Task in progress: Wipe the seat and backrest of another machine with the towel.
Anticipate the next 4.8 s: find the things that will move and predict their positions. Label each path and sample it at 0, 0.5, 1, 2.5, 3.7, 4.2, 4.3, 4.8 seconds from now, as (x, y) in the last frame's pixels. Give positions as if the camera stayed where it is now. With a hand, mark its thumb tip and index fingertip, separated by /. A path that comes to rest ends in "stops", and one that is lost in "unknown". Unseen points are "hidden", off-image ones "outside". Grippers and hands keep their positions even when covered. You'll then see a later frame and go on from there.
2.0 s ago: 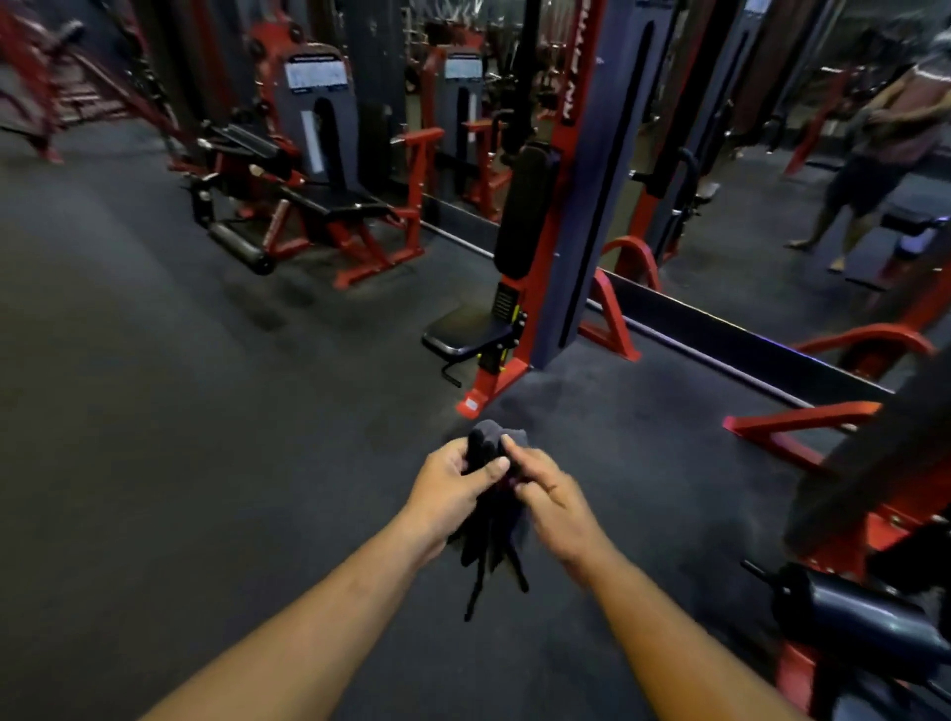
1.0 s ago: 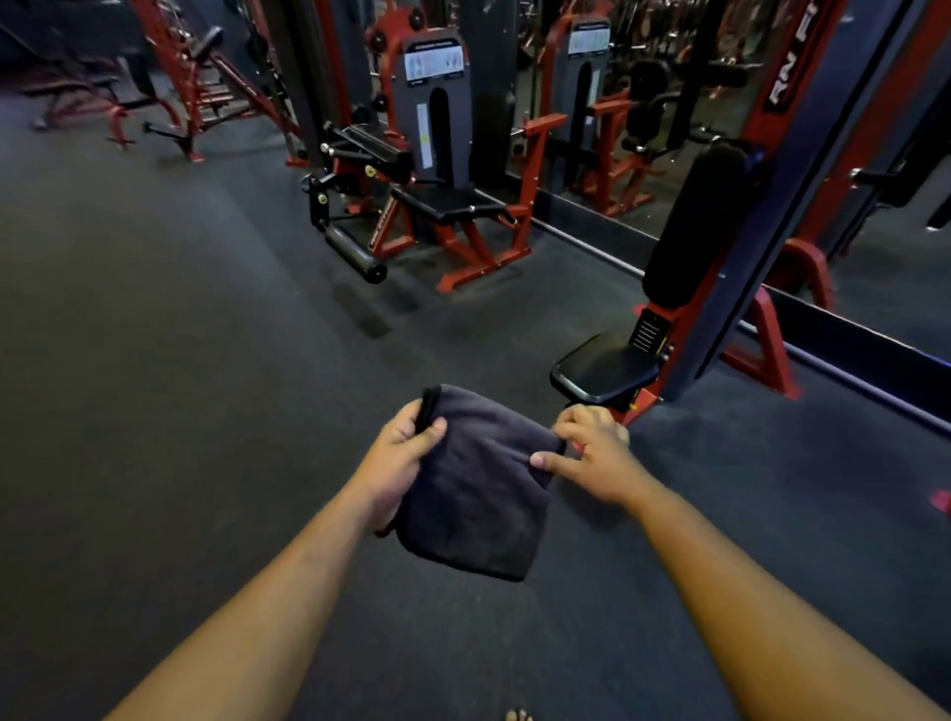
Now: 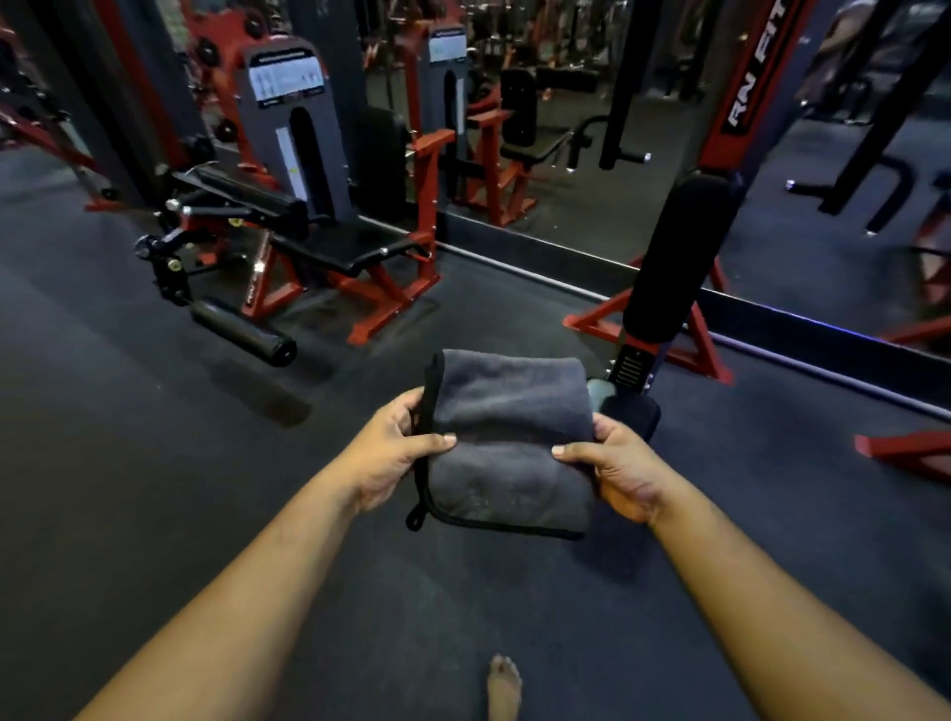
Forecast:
dark gray towel: (510, 442) (511, 345) (549, 359) (640, 412) (626, 434) (623, 430) (629, 409) (617, 397)
left hand: (456, 441)/(458, 396) (455, 285)/(476, 299) (543, 372)/(542, 358) (599, 413)/(596, 397) (597, 414)/(596, 399) (595, 409)/(593, 393) (596, 407)/(592, 392) (586, 400)/(576, 396)
right hand: (553, 457)/(542, 426) (548, 327)/(549, 320) (584, 343)/(577, 362) (625, 401)/(647, 399) (610, 430)/(627, 426) (601, 423)/(623, 417) (603, 400)/(624, 393) (594, 387)/(614, 380)

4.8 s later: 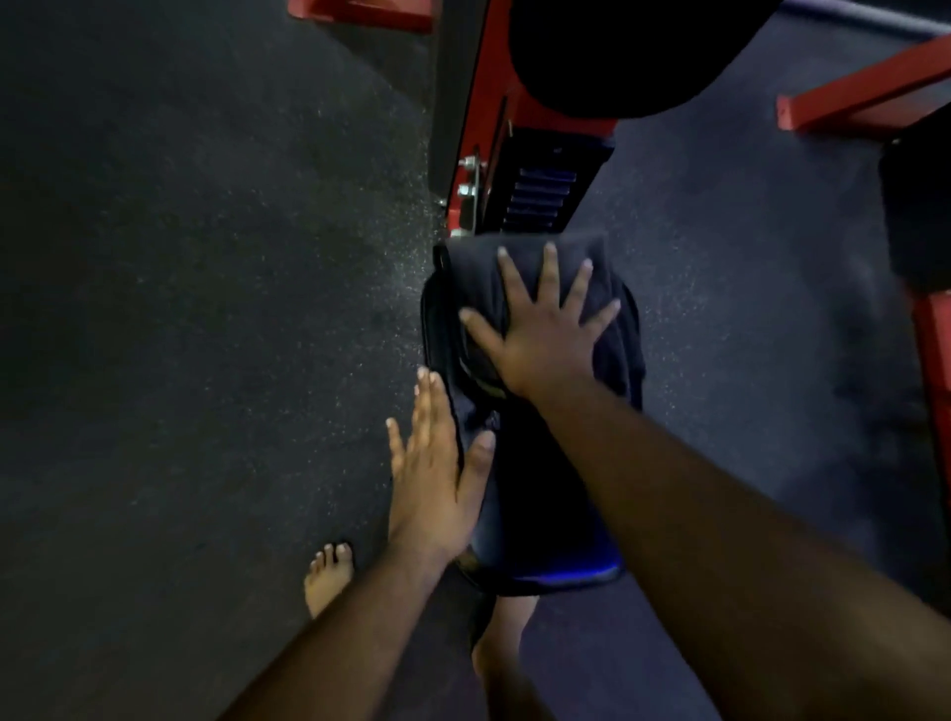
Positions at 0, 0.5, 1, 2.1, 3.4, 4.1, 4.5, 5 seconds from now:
dark gray towel: (538, 315) (481, 302) (502, 434) (603, 455) (505, 285) (555, 309) (574, 317) (563, 382)
left hand: (483, 433)/(431, 373) (395, 416)/(356, 366) (414, 419)/(380, 370) (506, 422)/(469, 362) (508, 427)/(462, 376) (507, 424)/(455, 367) (503, 430)/(455, 371) (469, 426)/(433, 360)
right hand: (469, 310)/(508, 249) (413, 333)/(420, 274) (417, 481)/(435, 391) (577, 446)/(604, 392) (459, 308)/(454, 256) (522, 340)/(508, 285) (520, 311)/(545, 258) (495, 375)/(528, 314)

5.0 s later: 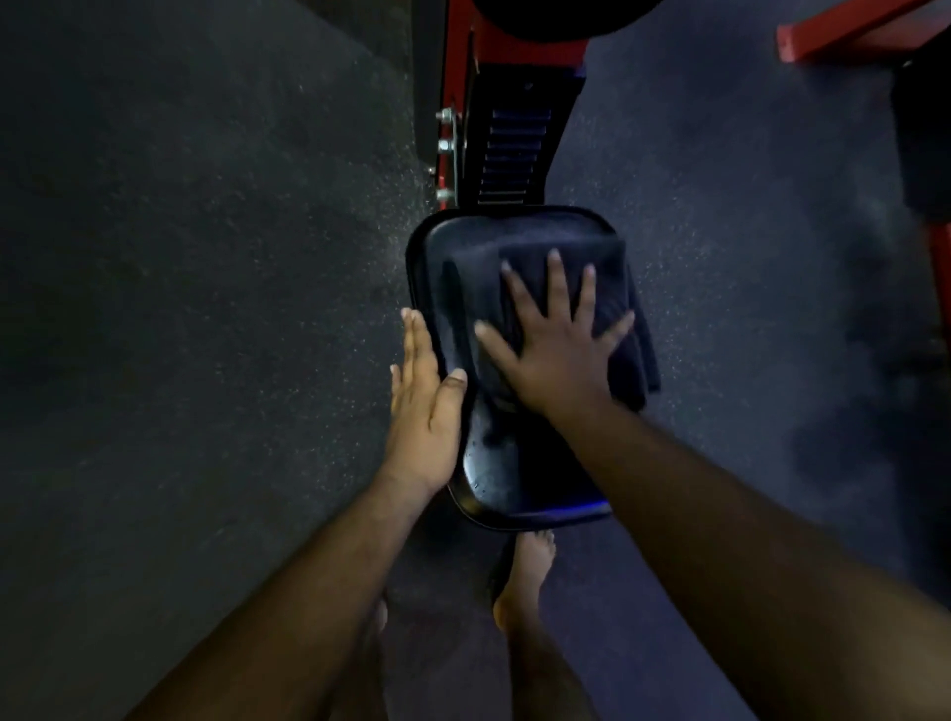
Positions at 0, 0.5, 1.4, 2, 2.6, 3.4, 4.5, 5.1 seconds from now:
dark gray towel: (550, 324) (511, 432) (591, 360) (491, 267) (582, 504) hidden hidden hidden
left hand: (458, 370)/(417, 308) (407, 396)/(369, 336) (507, 390)/(463, 329) (437, 410)/(385, 353) (479, 493)/(432, 441) unknown
right hand: (482, 322)/(511, 260) (447, 511)/(432, 445) (558, 361)/(594, 303) (406, 289)/(438, 222) (567, 561)/(530, 531) unknown

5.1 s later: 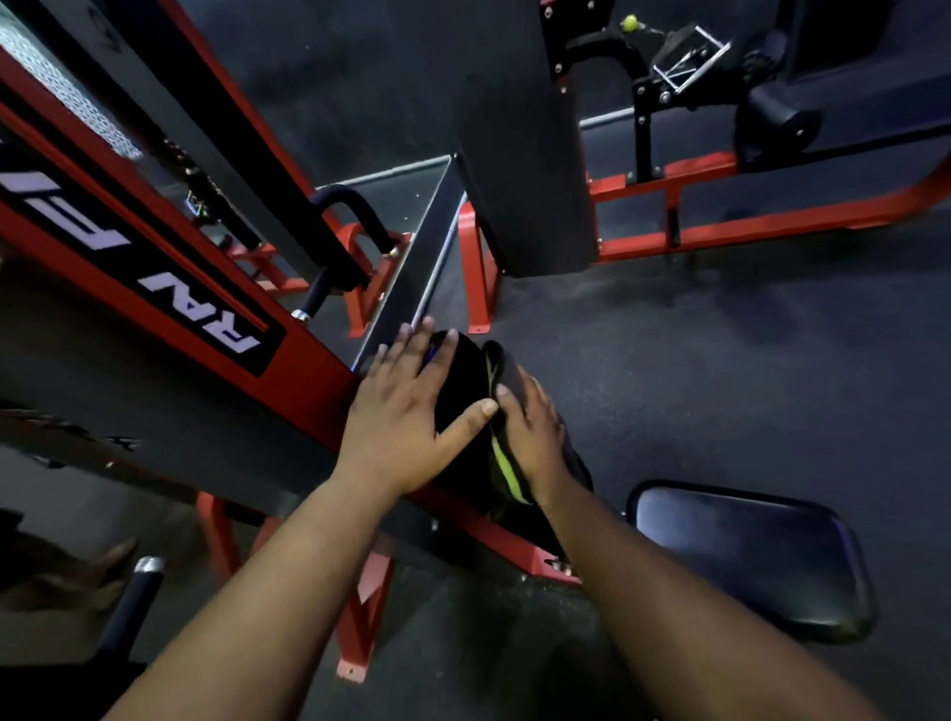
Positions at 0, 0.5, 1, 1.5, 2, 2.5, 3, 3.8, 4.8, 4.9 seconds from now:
dark gray towel: (517, 424) (521, 435) (585, 513) (480, 441) (564, 537) (506, 478) (499, 496) (534, 480) (556, 464) (530, 444)
left hand: (484, 399)/(446, 327) (499, 432)/(491, 348) (494, 429)/(491, 356) (490, 409)/(474, 311) (491, 419)/(490, 365) (492, 414)/(486, 322) (493, 414)/(488, 330) (485, 461)/(486, 410) (487, 437)/(509, 362) (492, 429)/(506, 336)
right hand: (501, 386)/(508, 361) (511, 386)/(518, 367) (584, 465)/(593, 471) (455, 398)/(482, 353) (567, 506)/(586, 479) (478, 454)/(503, 401) (459, 481)/(492, 426) (508, 454)/(533, 414) (557, 418)/(569, 426) (514, 389)/(536, 383)

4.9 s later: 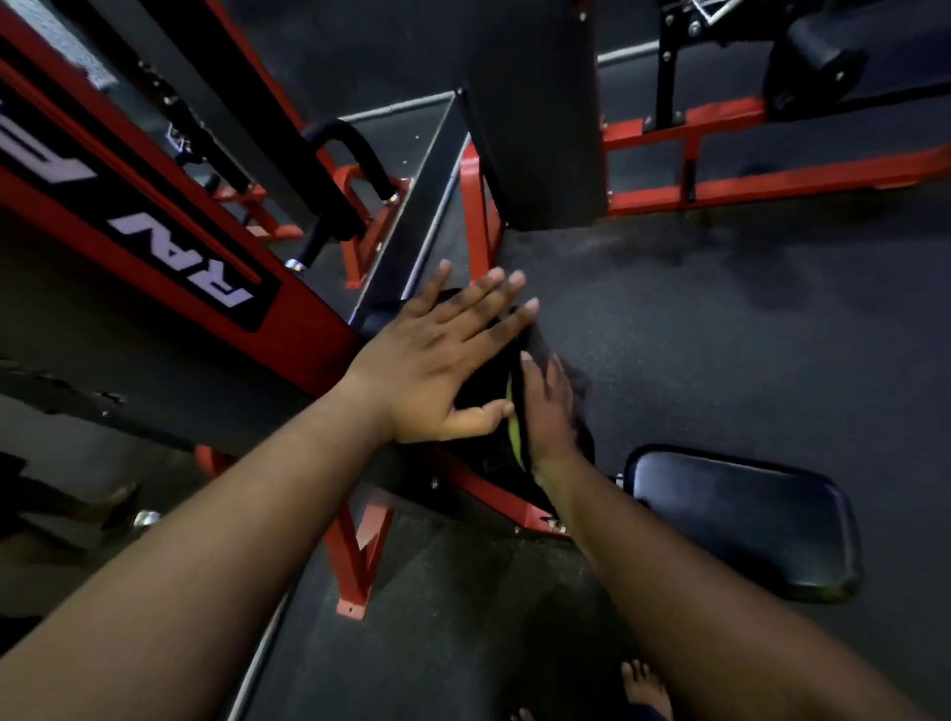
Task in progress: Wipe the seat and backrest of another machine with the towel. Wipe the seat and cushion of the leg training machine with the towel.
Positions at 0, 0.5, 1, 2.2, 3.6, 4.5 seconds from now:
dark gray towel: (538, 409) (448, 390) (448, 485) hidden outside outside
left hand: (506, 395)/(525, 296) (377, 373)/(320, 327) (401, 469)/(383, 459) unknown
right hand: (526, 352)/(546, 346) (390, 424)/(391, 351) (444, 450)/(439, 358) unknown

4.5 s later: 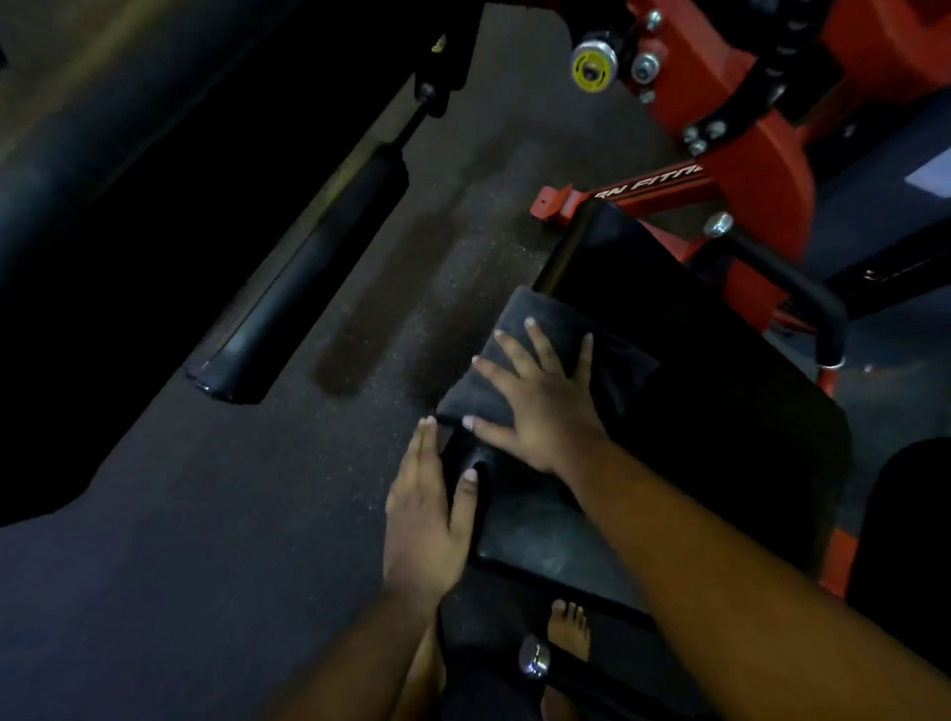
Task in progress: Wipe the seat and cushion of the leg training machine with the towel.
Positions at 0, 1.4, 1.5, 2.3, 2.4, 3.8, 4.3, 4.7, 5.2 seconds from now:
dark gray towel: (547, 379) (598, 288) (595, 265) (608, 384) (617, 341) (753, 597) (741, 541) (760, 472) (738, 482)
left hand: (471, 470)/(432, 417) (545, 436)/(499, 369) (546, 436)/(498, 369) (541, 433)/(496, 372) (541, 432)/(496, 370) (638, 487)/(651, 414) stops
right hand: (470, 423)/(482, 363) (543, 298)/(566, 242) (541, 265)/(567, 221) (566, 383)/(598, 318) (573, 324)/(614, 274) (710, 550)/(767, 538) (676, 524)/(728, 485) (695, 444)/(744, 416) (672, 468)/(731, 431)

